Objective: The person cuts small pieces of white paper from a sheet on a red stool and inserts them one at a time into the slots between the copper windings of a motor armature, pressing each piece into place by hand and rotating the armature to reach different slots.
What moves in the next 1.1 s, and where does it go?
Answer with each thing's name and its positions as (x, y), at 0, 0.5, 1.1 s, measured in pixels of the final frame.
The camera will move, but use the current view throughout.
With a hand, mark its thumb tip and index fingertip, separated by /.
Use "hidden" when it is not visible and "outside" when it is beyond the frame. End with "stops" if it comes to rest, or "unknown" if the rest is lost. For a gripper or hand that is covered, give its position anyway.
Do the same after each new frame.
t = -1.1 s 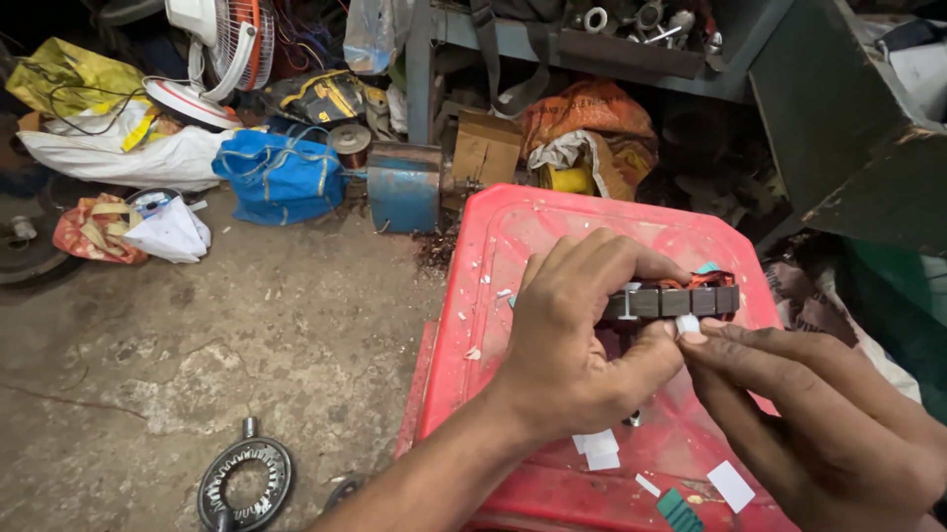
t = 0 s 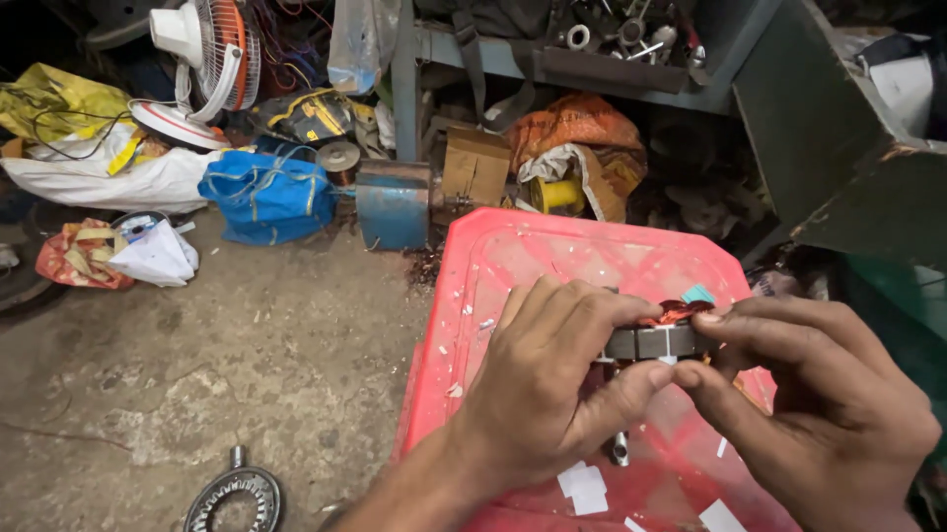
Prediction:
left hand: (665, 382)/(633, 319) (639, 379)/(642, 313) (654, 425)/(649, 314)
right hand: (688, 369)/(714, 314) (665, 352)/(719, 314) (643, 505)/(665, 454)

